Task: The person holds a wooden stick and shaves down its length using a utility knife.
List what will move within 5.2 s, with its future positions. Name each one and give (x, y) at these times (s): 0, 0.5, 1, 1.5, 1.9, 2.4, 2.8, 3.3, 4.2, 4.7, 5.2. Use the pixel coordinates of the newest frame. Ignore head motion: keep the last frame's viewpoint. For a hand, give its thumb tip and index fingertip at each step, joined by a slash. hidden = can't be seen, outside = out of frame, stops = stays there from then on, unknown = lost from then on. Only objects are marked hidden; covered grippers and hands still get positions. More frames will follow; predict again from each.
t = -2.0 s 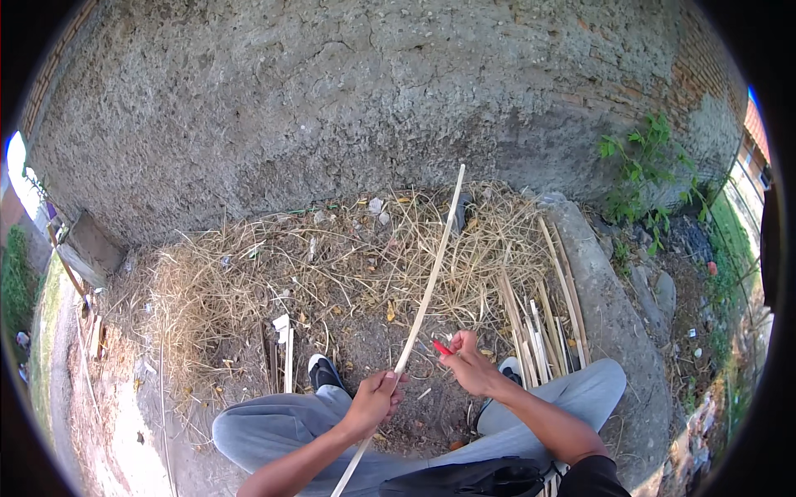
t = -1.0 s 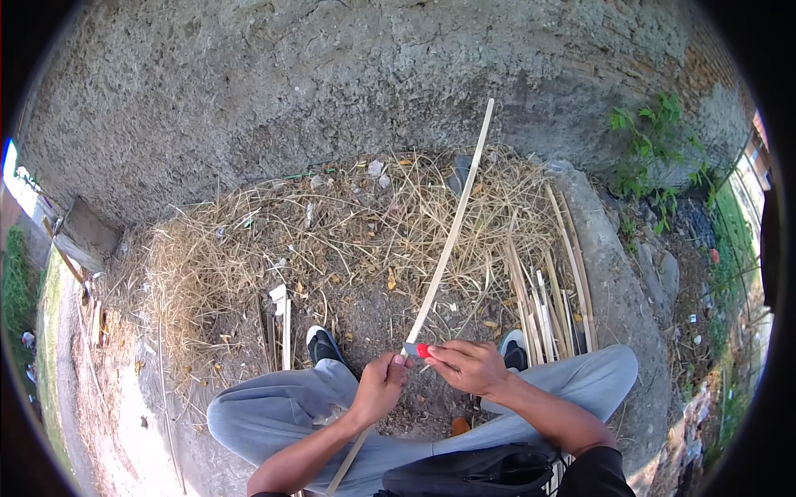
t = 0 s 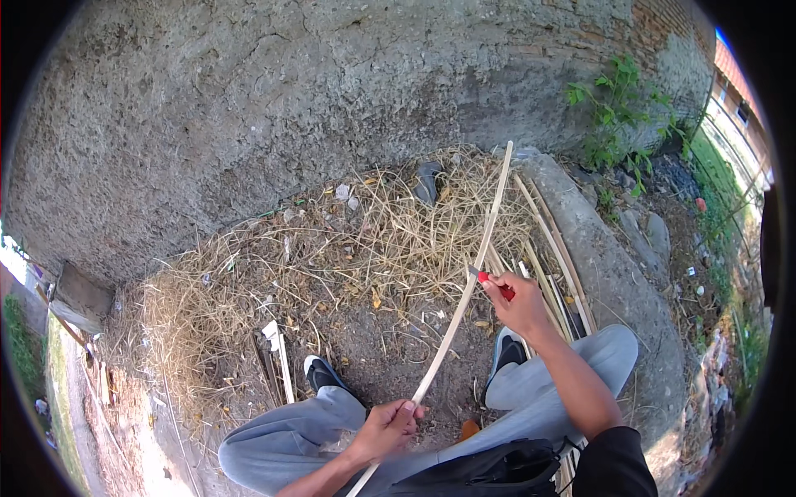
long thin wooden stick: (451, 331) (412, 314) (417, 315) (420, 312) (424, 311) (434, 327) (432, 314) (419, 315) (416, 310) (417, 313) (423, 332)
red utility knife: (493, 283) (424, 366) (425, 367) (427, 359) (435, 341) (494, 294) (447, 338) (426, 367) (425, 361) (429, 355) (435, 362)
left hand: (413, 404)/(420, 417) (392, 376)/(404, 388) (397, 378)/(406, 394) (399, 380)/(406, 397) (403, 388)/(409, 403) (404, 399)/(410, 414) (402, 394)/(409, 398) (405, 384)/(407, 383) (403, 389)/(404, 390) (405, 381)/(406, 383) (412, 386)/(412, 390)
right hand: (486, 287)/(494, 288) (424, 372)/(432, 368) (425, 374)/(432, 367) (427, 368)/(433, 361) (436, 350)/(446, 344) (489, 295)/(497, 295) (445, 347)/(454, 339) (426, 375)/(434, 369) (426, 369)/(430, 362) (426, 363)/(432, 348) (448, 364)/(448, 355)

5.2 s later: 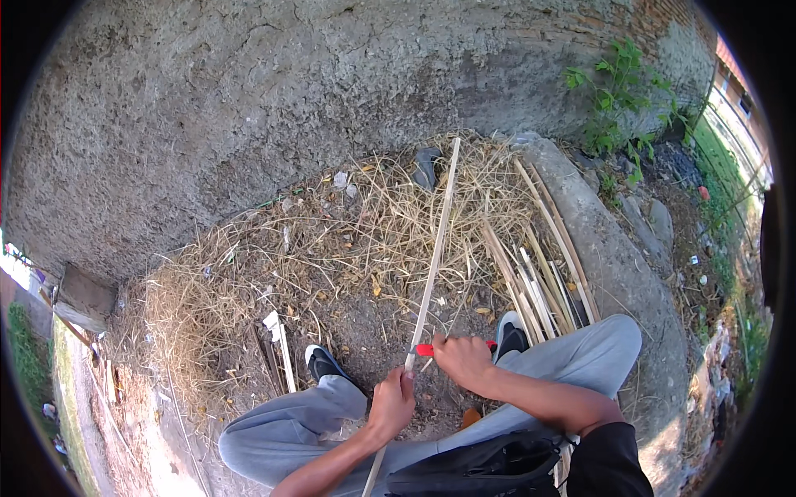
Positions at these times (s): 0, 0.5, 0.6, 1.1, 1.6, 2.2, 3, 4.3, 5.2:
long thin wooden stick: (420, 321) (421, 303) (421, 298) (407, 302) (395, 289) (392, 290) (417, 289) (432, 309) (407, 297)
red utility knife: (434, 350) (437, 331) (437, 330) (426, 320) (416, 309) (414, 298) (510, 231) (461, 283) (431, 330)
left hand: (410, 375)/(410, 379) (409, 368)/(408, 371) (407, 363)/(405, 366) (404, 355)/(401, 354) (394, 340)/(395, 340) (395, 335)/(397, 338) (395, 369)/(398, 372) (418, 373)/(416, 378) (394, 359)/(403, 370)
right hand: (447, 352)/(447, 343) (447, 329)/(446, 318) (450, 329)/(449, 316) (433, 320)/(437, 317) (426, 308)/(428, 301) (421, 296)/(424, 299) (512, 238)/(516, 238) (463, 283)/(466, 286) (438, 333)/(438, 331)

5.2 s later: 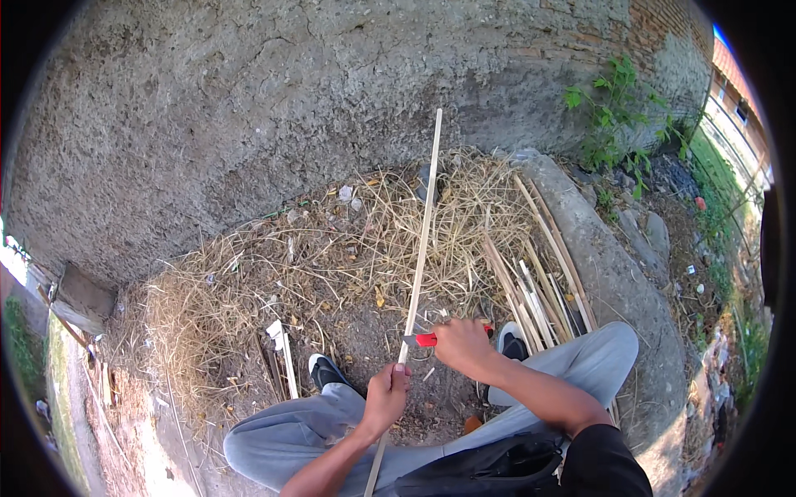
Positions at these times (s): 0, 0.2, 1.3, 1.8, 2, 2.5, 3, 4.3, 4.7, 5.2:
long thin wooden stick: (413, 307) (416, 309) (405, 308) (414, 301) (418, 308) (476, 334) (416, 304) (420, 310) (440, 324) (459, 327)
red utility knife: (435, 338) (433, 344) (465, 309) (434, 328) (435, 330) (506, 271) (434, 332) (444, 329) (465, 304) (499, 276)
left hand: (401, 366)/(409, 377) (407, 368)/(412, 377) (397, 372)/(403, 380) (403, 373)/(406, 380) (408, 380)/(411, 386) (439, 410)/(436, 416) (402, 380)/(406, 386) (410, 384)/(411, 389) (424, 395)/(422, 399) (424, 411)/(421, 416)
right hand: (442, 341)/(442, 339) (441, 346)/(442, 346) (469, 315)/(469, 312) (442, 332)/(444, 330) (444, 331)/(446, 330) (509, 275)/(510, 275) (440, 336)/(440, 330) (450, 331)/(454, 333) (469, 306)/(471, 308) (500, 279)/(500, 280)

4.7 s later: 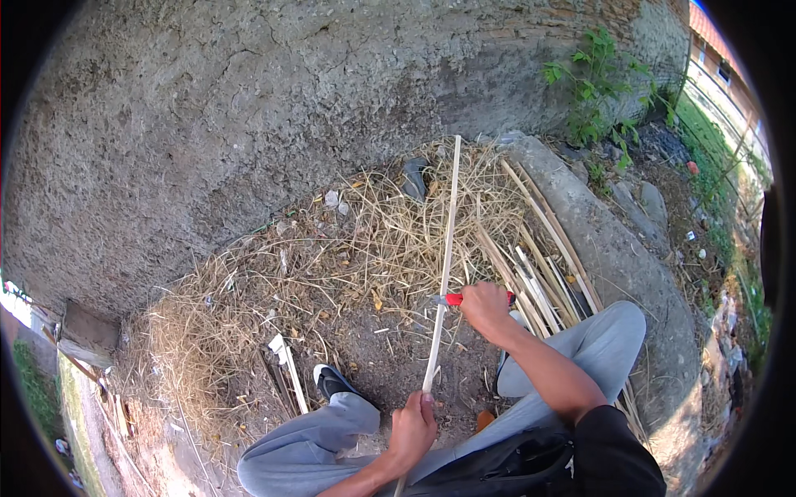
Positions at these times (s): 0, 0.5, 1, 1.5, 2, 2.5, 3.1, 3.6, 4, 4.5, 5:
long thin wooden stick: (438, 323) (458, 323) (416, 308) (417, 315) (417, 314) (423, 319) (458, 332) (415, 303) (422, 301) (405, 289) (396, 292)
red utility knife: (463, 298) (495, 266) (438, 323) (434, 336) (436, 340) (443, 329) (495, 267) (439, 308) (442, 312) (441, 308) (415, 318)
left hand: (429, 398)/(427, 401) (430, 413)/(428, 419) (405, 383)/(412, 395) (406, 383)/(413, 398) (406, 382)/(413, 402) (416, 396)/(418, 409) (425, 424)/(423, 432) (401, 392)/(411, 394) (411, 389)/(417, 381) (415, 381)/(423, 368) (397, 343)/(413, 351)
right hand: (467, 300)/(469, 302) (496, 269)/(496, 270) (444, 325)/(444, 322) (441, 342)/(446, 340) (441, 347)/(448, 343) (452, 328)/(454, 330) (498, 268)/(498, 270) (432, 314)/(440, 315) (419, 303)/(414, 306) (413, 327)/(413, 308) (419, 321)/(413, 307)

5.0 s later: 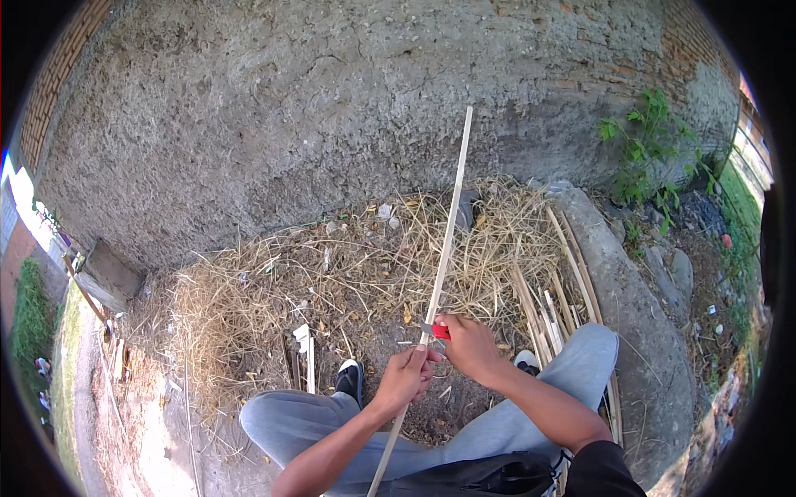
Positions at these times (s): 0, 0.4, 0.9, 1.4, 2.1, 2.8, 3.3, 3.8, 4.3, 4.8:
long thin wooden stick: (433, 304) (419, 311) (426, 314) (427, 311) (438, 318) (440, 318) (443, 325) (466, 331) (443, 322) (441, 327)
red utility knife: (443, 332) (439, 340) (442, 337) (442, 332) (456, 314) (475, 322) (459, 328) (508, 277) (463, 331) (458, 331)
left hand: (423, 349)/(436, 360) (419, 348)/(426, 364) (426, 352)/(429, 367) (423, 355)/(425, 372) (432, 370)/(430, 383) (417, 372)/(427, 390) (431, 383)/(427, 396) (430, 400)/(426, 417) (422, 382)/(424, 401) (426, 390)/(421, 408)
right hand: (446, 335)/(444, 322) (438, 339)/(445, 342) (446, 336)/(450, 339) (447, 330)/(449, 334) (460, 317)/(461, 319) (470, 321)/(477, 320) (461, 331)/(465, 331) (505, 285)/(511, 286) (461, 336)/(465, 333) (462, 331)/(464, 336)

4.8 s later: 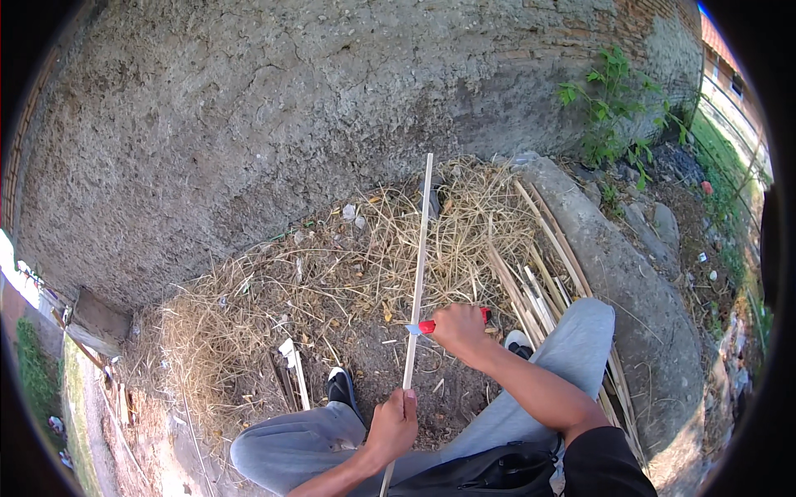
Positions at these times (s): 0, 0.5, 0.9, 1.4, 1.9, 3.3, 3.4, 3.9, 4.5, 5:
red utility knife: (435, 324) (428, 324) (474, 280) (437, 330) (438, 333) (432, 330) (432, 332) (434, 339) (432, 341) (437, 330)
left hand: (409, 392)/(408, 410) (407, 398)/(410, 413) (396, 399)/(401, 414) (396, 389)/(408, 400) (408, 394)/(419, 410) (406, 393)/(415, 408) (404, 391)/(413, 406) (402, 379)/(418, 395) (410, 386)/(413, 400) (413, 391)/(414, 410)
right hand: (439, 324)/(443, 328) (435, 325)/(437, 327) (472, 281)/(478, 281) (437, 335)/(437, 330) (441, 335)/(445, 337) (436, 337)/(440, 333) (436, 341)/(439, 336) (436, 346)/(439, 342) (439, 338)/(442, 342) (443, 327)/(446, 332)

